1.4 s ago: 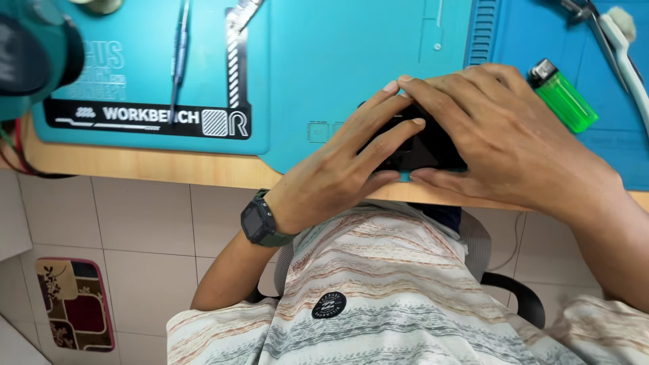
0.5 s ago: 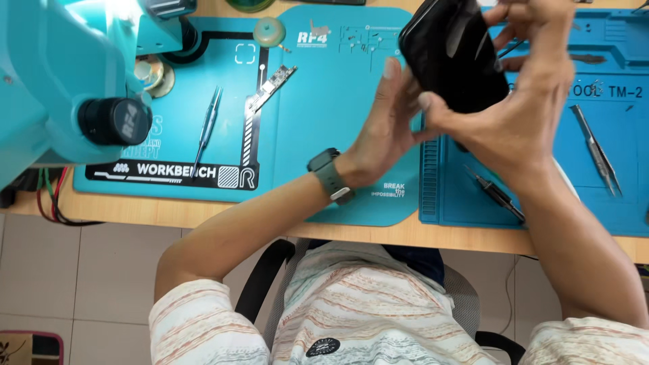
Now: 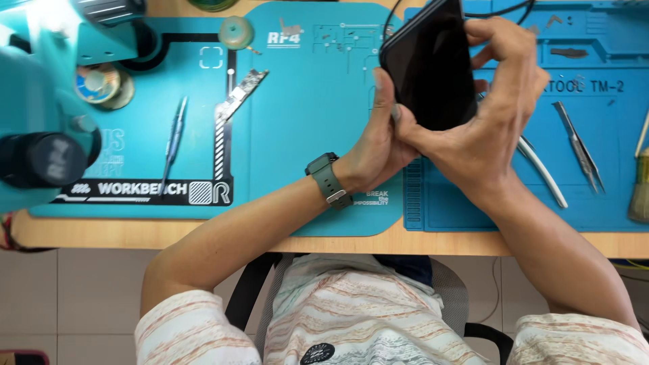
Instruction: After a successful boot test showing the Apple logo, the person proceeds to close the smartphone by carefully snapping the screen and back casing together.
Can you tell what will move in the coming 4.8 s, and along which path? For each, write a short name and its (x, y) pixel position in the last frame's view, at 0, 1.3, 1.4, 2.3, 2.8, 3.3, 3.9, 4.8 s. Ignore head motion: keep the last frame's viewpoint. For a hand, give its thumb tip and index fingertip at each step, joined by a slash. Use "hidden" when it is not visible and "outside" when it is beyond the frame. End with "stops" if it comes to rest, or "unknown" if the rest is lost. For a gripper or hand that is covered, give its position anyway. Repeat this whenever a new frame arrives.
black smartphone: (431, 66) (424, 74) (423, 74) (424, 79) (422, 80) (422, 79) (421, 80) (371, 66)
left hand: (381, 84)/(402, 150) (378, 90)/(390, 147) (377, 90)/(391, 148) (375, 90)/(389, 150) (373, 91)/(388, 152) (374, 90)/(390, 147) (373, 89)/(389, 147) (308, 59)/(425, 64)
right hand: (398, 114)/(465, 39) (391, 119)/(453, 57) (391, 117)/(453, 57) (394, 117)/(456, 73) (392, 116)/(457, 76) (393, 115)/(458, 77) (393, 115)/(461, 67) (532, 214)/(540, 192)

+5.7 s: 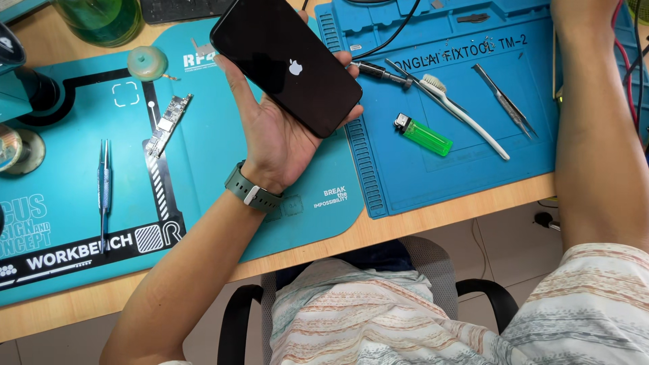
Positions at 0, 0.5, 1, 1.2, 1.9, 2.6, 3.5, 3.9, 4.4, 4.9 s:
black smartphone: (287, 65) (289, 65) (303, 71) (317, 79) (328, 72) (330, 73) (331, 74) (335, 75) stops
silver metal tweezers: (504, 100) (504, 100) (538, 57) (536, 63) (528, 87) stops
left hand: (223, 75)/(334, 53) (222, 68)/(335, 53) (237, 71)/(354, 64) (258, 76)/(346, 44) (289, 92)/(345, 56) (293, 96)/(353, 67) (294, 91)/(349, 54) (306, 107)/(348, 65) (281, 107)/(347, 69) (296, 106)/(340, 49)
right hand: outside (589, 9)/(599, 23) (531, 72)/(542, 60) (415, 106)/(453, 24) (328, 120)/(335, 34) (332, 122)/(345, 44) (330, 124)/(339, 54) (330, 129)/(343, 65) (329, 131)/(345, 75) (339, 117)/(348, 76)

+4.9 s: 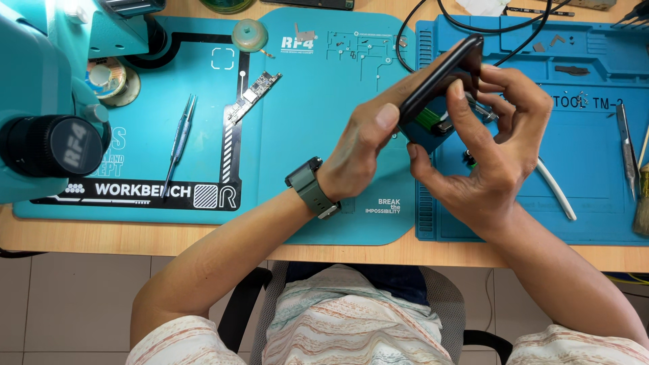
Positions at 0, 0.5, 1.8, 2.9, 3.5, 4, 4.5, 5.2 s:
black smartphone: (438, 93) (435, 87) (463, 120) (407, 82) (409, 82) (404, 81) (414, 81) (411, 85)
left hand: (397, 111)/(448, 67) (396, 90)/(433, 60) (450, 147)/(463, 100) (394, 100)/(409, 36) (391, 97)/(401, 22) (384, 95)/(403, 31) (393, 106)/(403, 21) (390, 116)/(405, 30)
right hand: (420, 132)/(451, 95) (424, 124)/(443, 86) (478, 131)/(493, 107) (392, 161)/(440, 72) (396, 162)/(433, 79) (404, 161)/(441, 80) (396, 159)/(438, 84) (392, 169)/(432, 93)

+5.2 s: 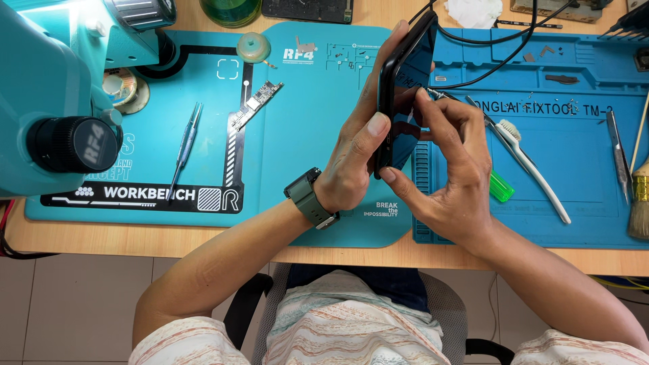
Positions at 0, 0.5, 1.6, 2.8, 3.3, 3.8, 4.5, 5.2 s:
black smartphone: (404, 93) (413, 95) (424, 88) (438, 130) (450, 132) (453, 132) (452, 142) (445, 127)
left hand: (384, 122)/(398, 43) (384, 140)/(407, 57) (401, 145)/(427, 67) (440, 142)/(445, 115) (456, 151)/(460, 121) (446, 151)/(448, 128) (451, 157)/(451, 136) (432, 131)/(432, 110)
right hand: (387, 173)/(424, 101) (388, 177)/(436, 110) (391, 164)/(439, 108) (470, 126)/(473, 115) (466, 136)/(475, 118) (486, 132)/(488, 108) (471, 136)/(480, 129) (490, 122)/(486, 94)

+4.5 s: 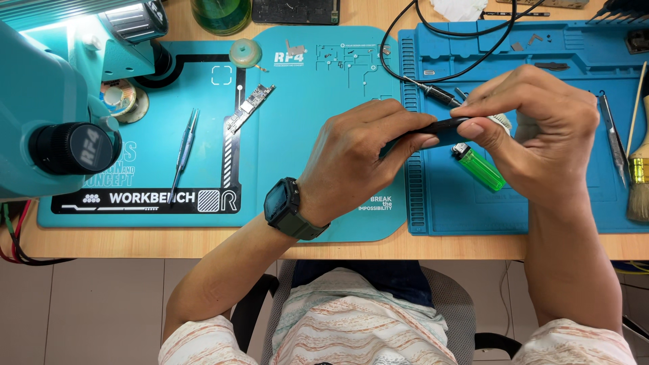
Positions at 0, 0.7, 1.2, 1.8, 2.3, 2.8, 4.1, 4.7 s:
black smartphone: (436, 133) (428, 118) (438, 121) (429, 117) (396, 93) (396, 96) (427, 84) (455, 73)
left hand: (435, 147)/(434, 127) (414, 122)/(413, 102) (436, 136)/(440, 97) (418, 120)/(422, 98) (380, 82)/(371, 63) (376, 99)/(387, 44) (375, 93)/(349, 42) (347, 72)/(328, 30)
right hand: (455, 125)/(464, 118) (472, 111)/(467, 84) (452, 124)/(455, 106) (432, 125)/(469, 73) (373, 148)/(429, 67) (385, 153)/(422, 71) (422, 137)/(417, 76) (459, 120)/(437, 68)

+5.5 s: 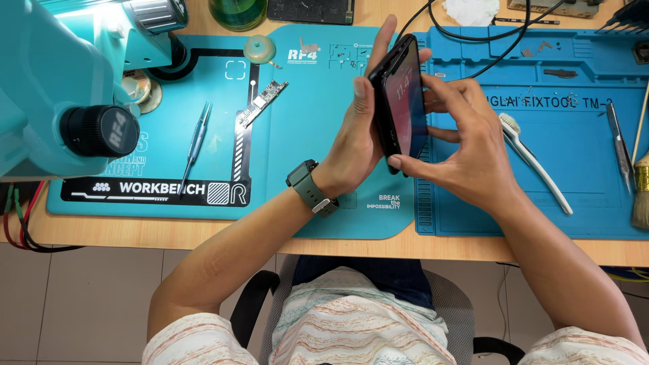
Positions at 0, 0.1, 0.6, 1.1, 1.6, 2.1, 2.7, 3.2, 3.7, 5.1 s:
black smartphone: (402, 103) (395, 104) (392, 100) (398, 96) (401, 96) (407, 92) (411, 86) (409, 93) (440, 122) (444, 133)
left hand: (361, 93)/(391, 29) (352, 86)/(386, 27) (343, 74)/(378, 20) (356, 90)/(381, 22) (374, 105)/(394, 30) (380, 100)/(403, 29) (399, 93)/(399, 51) (395, 94)/(396, 61) (434, 141)/(447, 115) (443, 147)/(444, 126)
right hand: (393, 164)/(423, 79) (396, 163)/(420, 79) (424, 158)/(418, 76) (417, 156)/(427, 66) (394, 160)/(420, 70) (397, 158)/(432, 67) (393, 143)/(441, 64) (388, 142)/(447, 79) (470, 126)/(469, 106) (455, 137)/(467, 124)

